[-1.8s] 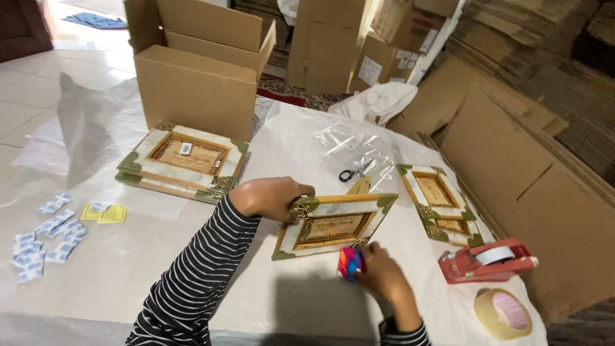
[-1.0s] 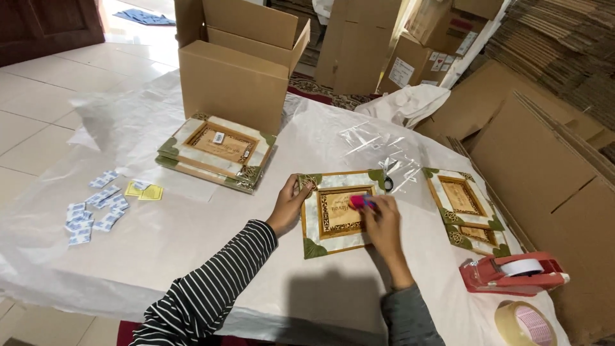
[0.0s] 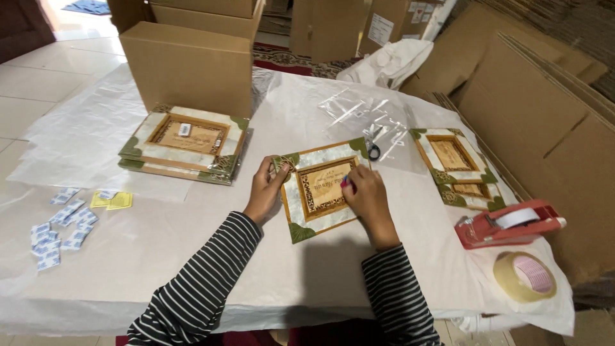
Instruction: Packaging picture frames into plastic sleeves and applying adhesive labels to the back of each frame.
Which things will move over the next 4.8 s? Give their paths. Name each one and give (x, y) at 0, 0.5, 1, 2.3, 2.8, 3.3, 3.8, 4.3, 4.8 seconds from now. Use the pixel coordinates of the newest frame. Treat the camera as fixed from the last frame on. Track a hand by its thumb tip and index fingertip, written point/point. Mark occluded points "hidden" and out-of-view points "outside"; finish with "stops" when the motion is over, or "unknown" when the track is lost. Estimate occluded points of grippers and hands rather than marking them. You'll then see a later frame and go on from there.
small multicolored cloth: (346, 182) (326, 175) (317, 206) (408, 178) stops
black-handled scissors: (373, 144) (373, 144) (373, 144) (373, 144) (375, 144) (383, 158) (395, 156) (389, 135) (369, 149)
clear plastic sleeve with barcode: (361, 119) (361, 119) (361, 119) (361, 119) (361, 119) (361, 119) (359, 129) (347, 132) (318, 153)
left hand: (286, 164)/(286, 158) (288, 167)/(284, 164) (279, 166)/(264, 158) (288, 183)/(299, 165) (289, 186)/(299, 168) (289, 186)/(299, 167) (287, 186)/(297, 167) (281, 186)/(293, 150) (282, 188)/(299, 167)
right hand: (350, 185)/(349, 183) (310, 199)/(311, 178) (310, 206)/(306, 201) (350, 145)/(365, 134) (349, 154)/(359, 153) (385, 155)/(402, 147) (382, 146)/(384, 147) (378, 119)/(376, 124) (361, 147)/(364, 150)

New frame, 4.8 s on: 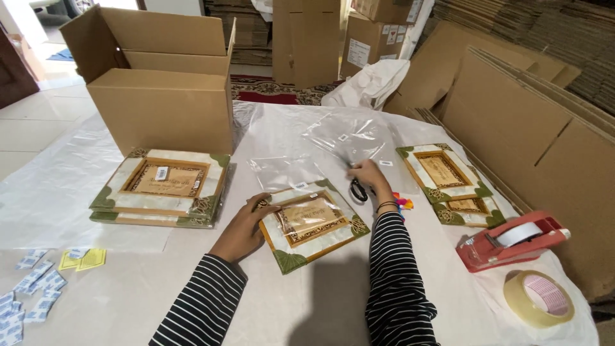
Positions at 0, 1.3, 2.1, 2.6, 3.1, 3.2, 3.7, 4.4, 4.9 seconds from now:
white picture frame with green corners: (308, 221) (310, 221) (308, 223) (328, 229) (303, 200) (299, 195) (302, 196) (305, 205) (300, 203)
clear plastic sleeve with barcode: (298, 190) (303, 191) (312, 169) (339, 164) (379, 156) (385, 157) (395, 166) (368, 196) (324, 304)
left hand: (262, 232)/(280, 208) (265, 229)/(268, 190) (260, 229)/(267, 201) (293, 238)/(293, 219) (276, 217)/(272, 200) (274, 213)/(269, 199) (280, 217)/(274, 202) (291, 236)/(278, 210) (286, 228)/(272, 203)
right hand: (346, 175)/(350, 177) (331, 191)/(332, 176) (349, 174)/(355, 157) (370, 166)/(375, 153) (409, 166)/(412, 157) (413, 166)/(416, 158) (421, 172)/(425, 163) (389, 190)/(392, 177) (339, 241)/(328, 224)

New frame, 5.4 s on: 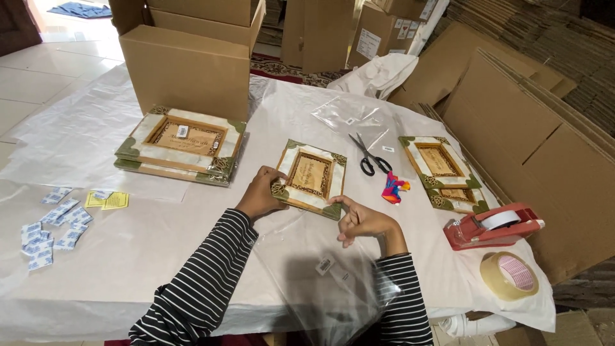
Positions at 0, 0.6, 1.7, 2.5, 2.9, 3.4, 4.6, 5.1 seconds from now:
white picture frame with green corners: (311, 177) (314, 176) (316, 176) (320, 174) (320, 175) (323, 175) stops
clear plastic sleeve with barcode: (325, 281) (324, 295) (328, 296) (334, 282) (336, 276) (342, 262) stops
left hand: (285, 208)/(286, 181) (300, 219)/(294, 185) (299, 206)/(295, 182) (302, 188)/(293, 174) (301, 187)/(294, 174) (307, 191)/(299, 176) (303, 188)/(287, 169) (295, 192)/(295, 177)
right hand: (341, 240)/(329, 206) (331, 229)/(326, 218) (342, 227)/(340, 229) (354, 213)/(353, 221) (357, 201)/(358, 212) (360, 190)/(358, 201) (360, 193)/(363, 187) (366, 197)/(364, 192)

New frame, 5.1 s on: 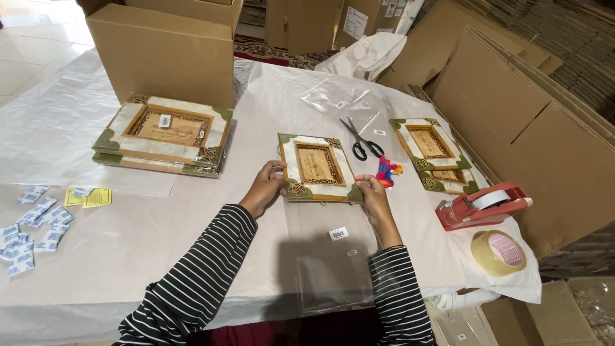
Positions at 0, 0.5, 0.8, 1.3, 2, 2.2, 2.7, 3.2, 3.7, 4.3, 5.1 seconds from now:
white picture frame with green corners: (317, 166) (317, 167) (315, 168) (315, 165) (325, 146) (329, 141) (375, 49) (382, 25) (388, 28) (398, 50) (413, 50)
clear plastic sleeve with barcode: (334, 248) (335, 248) (330, 248) (328, 246) (326, 245) (329, 246) (341, 202) (346, 188) (346, 187) (338, 192) (333, 190)
left hand: (287, 182)/(286, 165) (291, 181)/(293, 177) (299, 189)/(294, 175) (299, 185)/(281, 162) (298, 177)/(278, 144) (297, 177)/(278, 139) (311, 123)/(284, 59) (315, 103)/(288, 41) (323, 124)/(321, 71) (334, 122)/(335, 77) (329, 118)/(312, 81)
right hand: (358, 183)/(357, 178) (359, 180)/(358, 176) (348, 183)/(352, 176) (348, 181)/(352, 175) (364, 173)/(367, 162) (369, 174)/(374, 160) (419, 118)/(431, 90) (436, 89)/(459, 55) (431, 95)/(460, 64) (431, 90)/(469, 57) (442, 86)/(460, 72)

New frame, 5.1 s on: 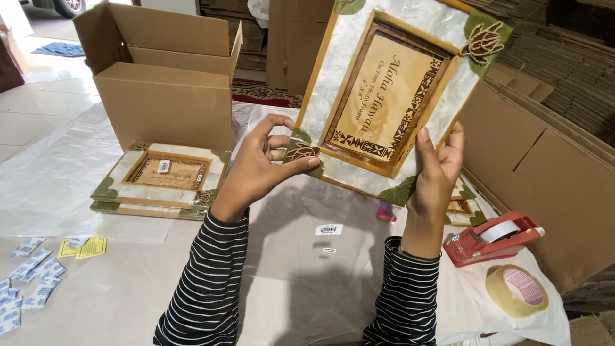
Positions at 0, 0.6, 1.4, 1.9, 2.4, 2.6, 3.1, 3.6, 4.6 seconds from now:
white picture frame with green corners: (389, 96) (386, 99) (387, 103) (377, 103) (365, 103) (340, 82) (300, 57) (291, 61) (310, 74)
clear plastic sleeve with barcode: (322, 235) (320, 234) (317, 213) (314, 210) (313, 206) (312, 201) (323, 191) (328, 193) (316, 199)
left hand: (314, 163)/(296, 128) (315, 164)/(299, 113) (313, 160)/(300, 120) (313, 150)/(308, 119) (307, 148)/(301, 113) (296, 133)/(282, 98) (277, 120)/(246, 94) (269, 129)/(223, 90) (277, 136)/(241, 86)
right hand: (421, 128)/(439, 114) (425, 136)/(440, 116) (424, 143)/(442, 121) (412, 144)/(432, 123) (432, 140)/(430, 113) (400, 166)/(408, 131) (380, 157)/(383, 155) (394, 145)/(396, 151) (385, 142)/(401, 118)

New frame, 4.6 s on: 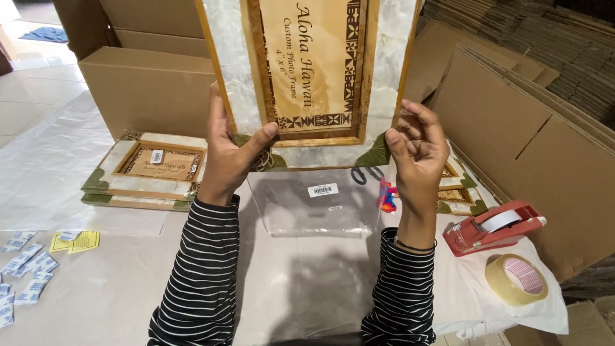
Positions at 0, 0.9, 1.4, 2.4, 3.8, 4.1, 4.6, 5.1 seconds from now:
white picture frame with green corners: (312, 58) (346, 107) (334, 112) (320, 106) (324, 83) (335, 83) (357, 71) (359, 70)
clear plastic sleeve with barcode: (319, 192) (310, 208) (302, 212) (312, 239) (297, 211) (302, 190) (308, 181) (307, 182)
left hand: (277, 126)/(238, 72) (301, 137)/(282, 91) (292, 134)/(275, 96) (292, 136)/(301, 117) (287, 140)/(274, 125) (277, 136)/(274, 127) (279, 137)/(276, 119) (276, 138)/(274, 128)
right hand: (392, 132)/(409, 106) (397, 127)/(415, 101) (378, 135)/(395, 107) (327, 186)/(332, 115) (326, 128)/(377, 93) (330, 125)/(392, 94) (334, 125)/(416, 97) (343, 125)/(429, 100)

